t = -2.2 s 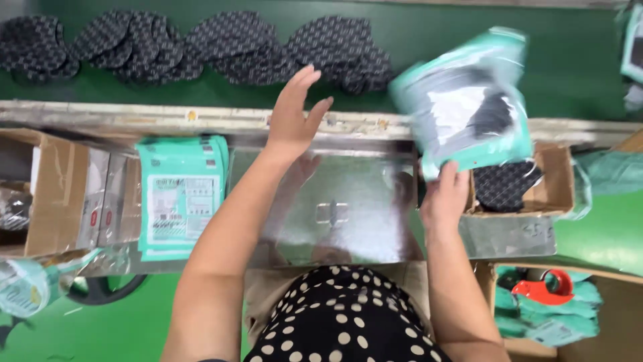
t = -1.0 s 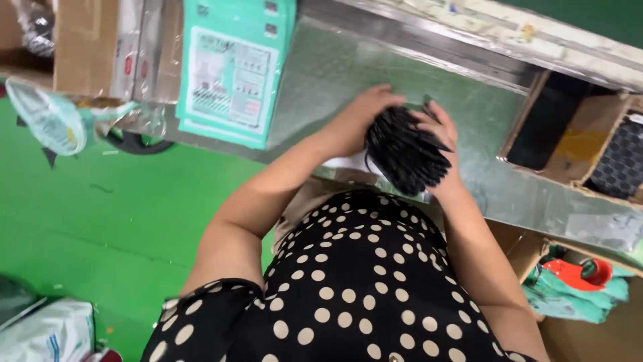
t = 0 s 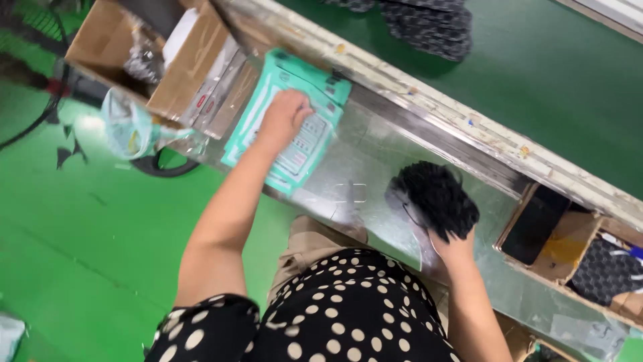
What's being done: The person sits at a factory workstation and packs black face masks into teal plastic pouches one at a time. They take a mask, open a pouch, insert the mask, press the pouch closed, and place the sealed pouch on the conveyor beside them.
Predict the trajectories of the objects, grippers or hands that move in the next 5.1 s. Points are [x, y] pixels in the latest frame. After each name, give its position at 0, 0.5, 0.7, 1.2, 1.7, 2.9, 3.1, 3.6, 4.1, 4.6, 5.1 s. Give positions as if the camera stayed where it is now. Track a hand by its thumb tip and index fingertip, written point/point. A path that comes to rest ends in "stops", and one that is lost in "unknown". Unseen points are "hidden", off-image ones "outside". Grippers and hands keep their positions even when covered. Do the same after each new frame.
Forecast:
stack of black face masks: [438, 199] [462, 215] [454, 212] [441, 219] [425, 228] outside hidden hidden hidden hidden hidden
teal plastic pouch: [291, 123] [402, 158] [419, 181] [414, 211] [433, 222] outside hidden hidden hidden hidden hidden
stack of black face masks: [427, 25] [427, 25] [427, 25] hidden hidden [542, 213] [464, 202] [419, 217] [428, 204] [432, 210] [440, 211]
teal plastic pouch: hidden [307, 113] [307, 113] [307, 113] [307, 113] [307, 113] [307, 113] [307, 113] [297, 113] [370, 144] [394, 193]
left hand: [316, 117]/[308, 111] [400, 214]/[413, 207] [423, 188]/[424, 175] [443, 204]/[446, 199] [428, 213]/[432, 204] [490, 206]/[531, 203] [436, 217]/[460, 165] [389, 202]/[412, 184] [314, 97]/[310, 79] [369, 174]/[378, 169] [416, 185]/[423, 169]
right hand: [423, 223]/[425, 207] [417, 221]/[425, 203] [411, 224]/[418, 209] [398, 224]/[402, 214] [427, 220]/[431, 211] [513, 221]/[565, 221] [443, 225]/[489, 199] [403, 229]/[450, 201] [420, 220]/[422, 204] [417, 219]/[424, 202] [411, 224]/[419, 211]

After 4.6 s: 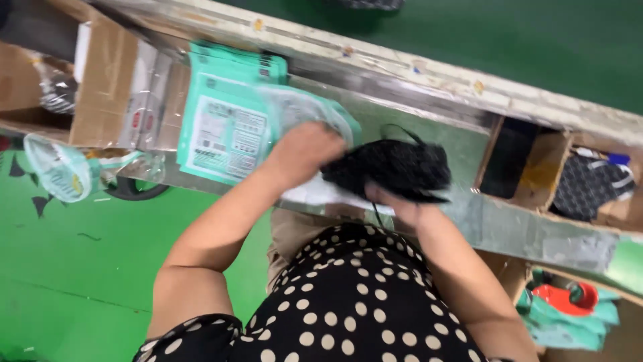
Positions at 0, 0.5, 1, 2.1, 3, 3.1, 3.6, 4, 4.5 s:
stack of black face masks: [390, 169] [401, 167] [364, 177] [372, 186] hidden hidden hidden hidden hidden
teal plastic pouch: [306, 121] [338, 167] [360, 169] [375, 180] outside outside hidden hidden hidden
stack of black face masks: outside outside outside outside [422, 187] [404, 170] [389, 164] [396, 177] [393, 180]
teal plastic pouch: [226, 129] [226, 129] [226, 129] [226, 129] [226, 129] [226, 129] [226, 129] [226, 129] [241, 136]
left hand: [318, 151]/[325, 143] [363, 150]/[364, 132] [374, 145]/[374, 141] [381, 151]/[375, 145] [380, 175]/[398, 136] [371, 176]/[380, 113] [360, 174]/[362, 123] [271, 123]/[274, 113] [248, 121]/[236, 112]
right hand: [379, 181]/[383, 161] [375, 188]/[379, 172] [377, 192]/[373, 182] [401, 176]/[407, 173] [406, 183]/[421, 149] [388, 194]/[416, 147] [371, 203]/[390, 159] [384, 187]/[383, 172] [395, 183]/[396, 168]

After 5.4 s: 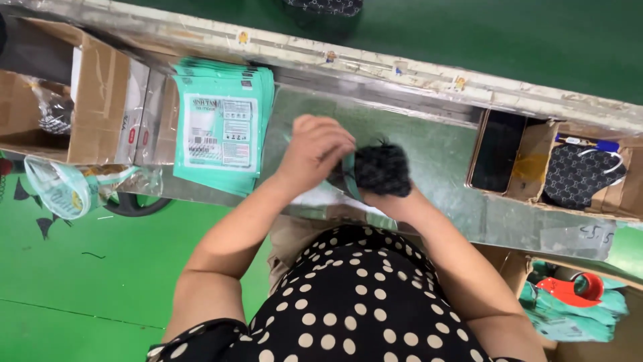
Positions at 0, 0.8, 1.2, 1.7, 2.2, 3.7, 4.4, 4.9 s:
stack of black face masks: [374, 171] [347, 182] [344, 179] [621, 5] stops
teal plastic pouch: [327, 171] [339, 179] [348, 171] [619, 5] stops
stack of black face masks: [323, 6] [323, 6] [323, 6] outside [418, 163] [373, 163] [398, 156] [367, 175]
teal plastic pouch: [221, 123] [221, 123] [221, 123] [221, 123] [221, 123] [212, 126] [315, 129] [320, 175]
left hand: [344, 148]/[342, 135] [364, 169]/[361, 160] [351, 153]/[348, 147] [339, 4]/outside [369, 178]/[395, 154] [222, 100]/[204, 90] [342, 174]/[350, 165] [356, 155]/[353, 151]
right hand: [362, 190]/[360, 176] [372, 178]/[370, 155] [369, 167]/[374, 158] [445, 143]/[440, 136] [403, 160]/[418, 128] [376, 171]/[375, 155] [373, 166]/[376, 153] [359, 197]/[353, 178]

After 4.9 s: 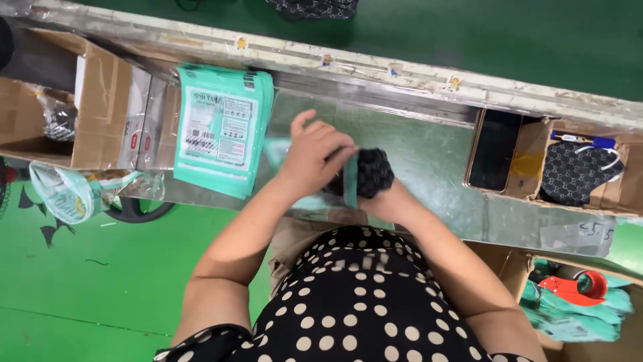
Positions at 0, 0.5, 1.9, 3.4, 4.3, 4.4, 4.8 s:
stack of black face masks: [364, 173] [334, 180] outside stops
teal plastic pouch: [316, 169] [328, 172] outside stops
stack of black face masks: [313, 8] [313, 8] [313, 8] [313, 8] outside outside [359, 99]
left hand: [352, 154]/[349, 150] [346, 149]/[347, 143] [343, 170]/[335, 151] [295, 106]/[295, 77] outside outside [334, 137]/[322, 69]
right hand: [356, 198]/[350, 179] [354, 192]/[349, 184] [436, 146]/[432, 138] [347, 116]/[348, 114] [378, 120]/[380, 118] [379, 120]/[387, 110] [370, 130]/[395, 86]

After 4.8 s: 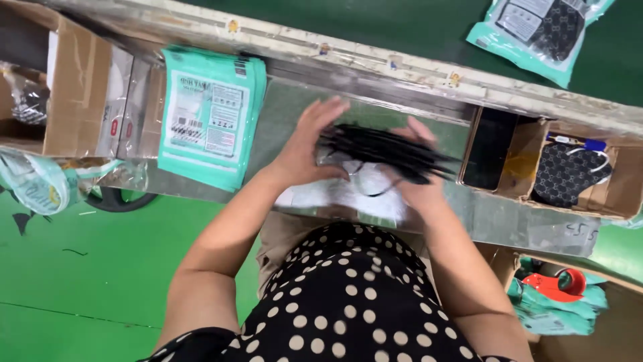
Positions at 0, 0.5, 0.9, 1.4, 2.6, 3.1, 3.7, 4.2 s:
stack of black face masks: [384, 153] [353, 188] [360, 157] [371, 166] [329, 184] [335, 196] [561, 13] [561, 13]
teal plastic pouch: [211, 114] [211, 114] [176, 128] [235, 125] [323, 175] [338, 189] [565, 16] [565, 16]
stack of black face masks: outside outside outside outside outside outside outside [400, 159]
left hand: [347, 175]/[341, 111] [335, 167]/[339, 143] [205, 94]/[191, 77] [273, 141]/[277, 129] [331, 143]/[329, 139] [342, 174]/[340, 167] [333, 24]/outside [366, 162]/[391, 150]
right hand: [381, 163]/[410, 124] [350, 192]/[358, 155] [366, 180]/[361, 169] [364, 170]/[369, 156] [354, 191]/[354, 180] [359, 177]/[360, 172] [393, 156]/[391, 150] [390, 156]/[410, 125]

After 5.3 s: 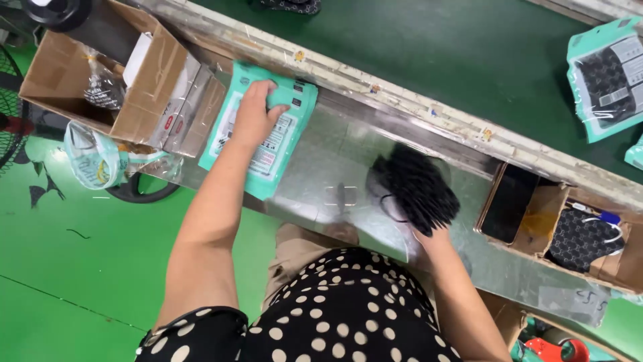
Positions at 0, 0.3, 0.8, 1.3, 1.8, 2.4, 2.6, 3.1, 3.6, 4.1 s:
stack of black face masks: [417, 189] [428, 193] [410, 184] [410, 188] [372, 216] [376, 214] [370, 206] hidden hidden hidden
teal plastic pouch: [259, 126] [264, 128] [350, 119] [359, 175] [369, 207] [378, 211] [383, 202] hidden hidden hidden
teal plastic pouch: hidden hidden [369, 107] [377, 164] [377, 164] [377, 164] [377, 164] [346, 185] [259, 132] [255, 113]
stack of black face masks: [386, 26] [386, 26] [386, 26] [386, 26] [386, 26] [386, 26] [386, 26] [386, 26] [386, 26] [400, 3]
left hand: [284, 105]/[272, 87] [287, 113]/[278, 102] [336, 165]/[348, 156] [374, 169]/[369, 146] [386, 191]/[395, 189] [383, 198]/[379, 191] [371, 174]/[372, 157] [331, 163]/[323, 151] [253, 95]/[219, 61] [398, 42]/outside
right hand: [410, 210]/[405, 196] [406, 200]/[412, 184] [385, 207]/[398, 168] [379, 205]/[381, 191] [366, 213]/[367, 202] [382, 202]/[382, 193] [417, 198]/[411, 193] [442, 184]/[445, 178] [419, 187]/[420, 181] [421, 188]/[423, 185]

